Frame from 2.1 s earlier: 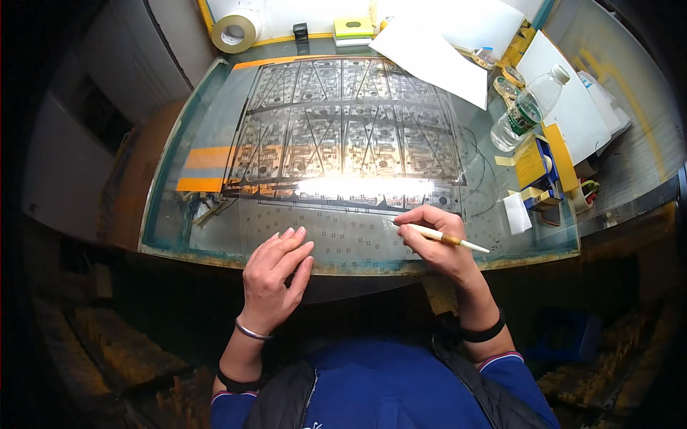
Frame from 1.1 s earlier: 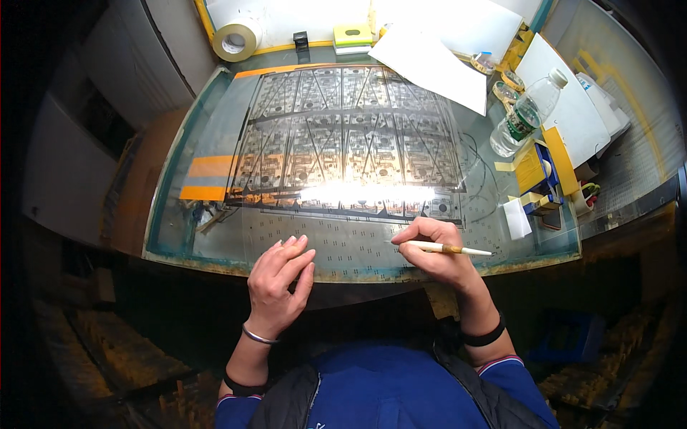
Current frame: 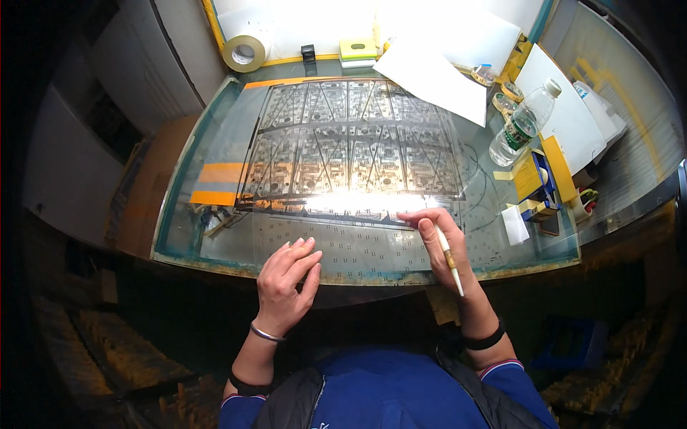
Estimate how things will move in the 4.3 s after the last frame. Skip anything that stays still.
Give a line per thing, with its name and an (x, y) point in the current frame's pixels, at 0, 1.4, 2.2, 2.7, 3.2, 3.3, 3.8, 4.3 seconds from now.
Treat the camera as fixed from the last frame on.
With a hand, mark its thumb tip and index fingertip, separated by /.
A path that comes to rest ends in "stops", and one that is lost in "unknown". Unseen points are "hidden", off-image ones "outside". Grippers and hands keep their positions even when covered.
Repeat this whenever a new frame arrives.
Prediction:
white pen-style craft knife with yellow band: (448, 255) (489, 253) (467, 266) (471, 264) (471, 260) stops
clear film sheet with small black marks: (346, 208) (314, 170) (330, 94) (327, 93) (319, 96) (318, 96) (315, 97) (300, 105)
left hand: (315, 266)/(318, 254) (252, 261)/(254, 241) (248, 232)/(244, 207) (246, 232)/(243, 208) (248, 231)/(244, 206) (249, 232)/(245, 206) (250, 236)/(248, 210) (254, 235)/(252, 208)
right hand: (414, 225)/(407, 217) (469, 214)/(454, 216) (429, 254)/(425, 247) (434, 248)/(429, 247) (436, 245)/(432, 245) (438, 244)/(433, 246) (439, 245)/(434, 245) (444, 243)/(439, 244)

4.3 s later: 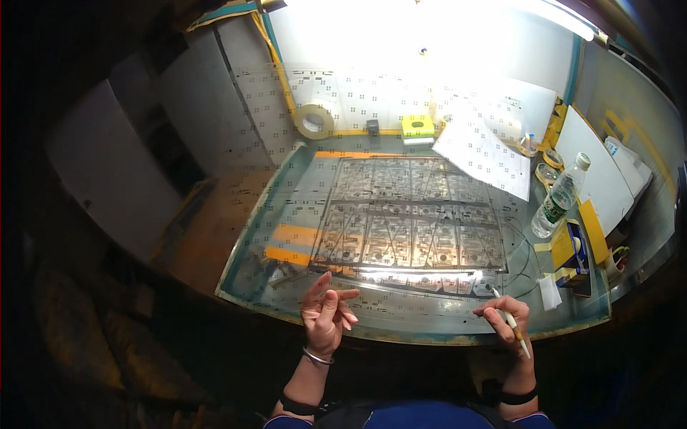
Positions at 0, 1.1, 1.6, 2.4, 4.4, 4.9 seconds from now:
clear film sheet with small black marks: (376, 188) (384, 192) (398, 190) (391, 189) (375, 190) (376, 190)

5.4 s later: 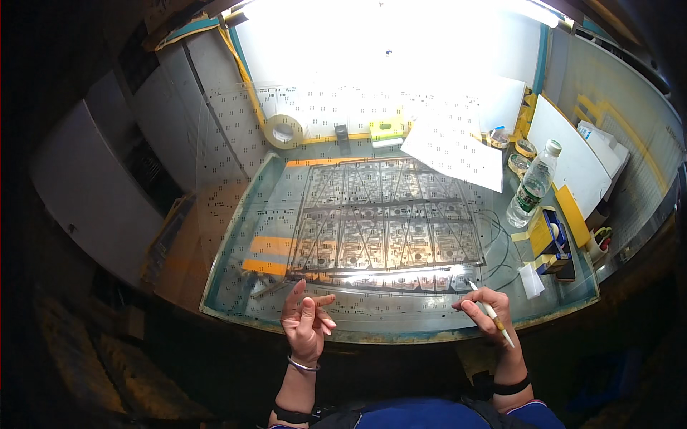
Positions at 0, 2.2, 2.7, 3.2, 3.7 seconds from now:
clear film sheet with small black marks: (345, 195) (345, 195) (345, 195) (343, 195) (362, 194)

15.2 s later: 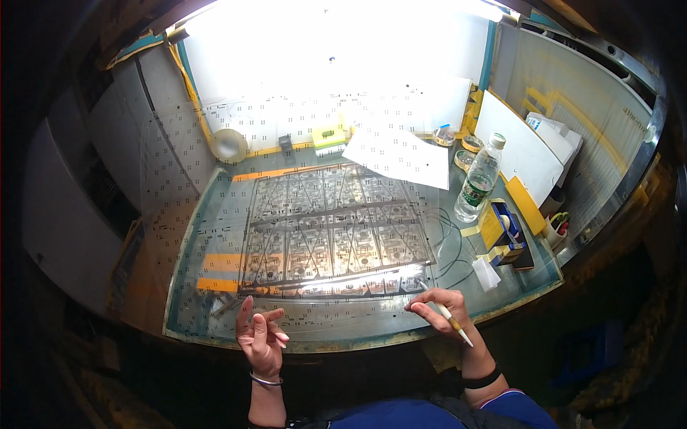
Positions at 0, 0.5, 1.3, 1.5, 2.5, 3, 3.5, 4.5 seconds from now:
clear film sheet with small black marks: (296, 204) (295, 204) (287, 212) (286, 212) (285, 210) (284, 210) (288, 208) (291, 224)

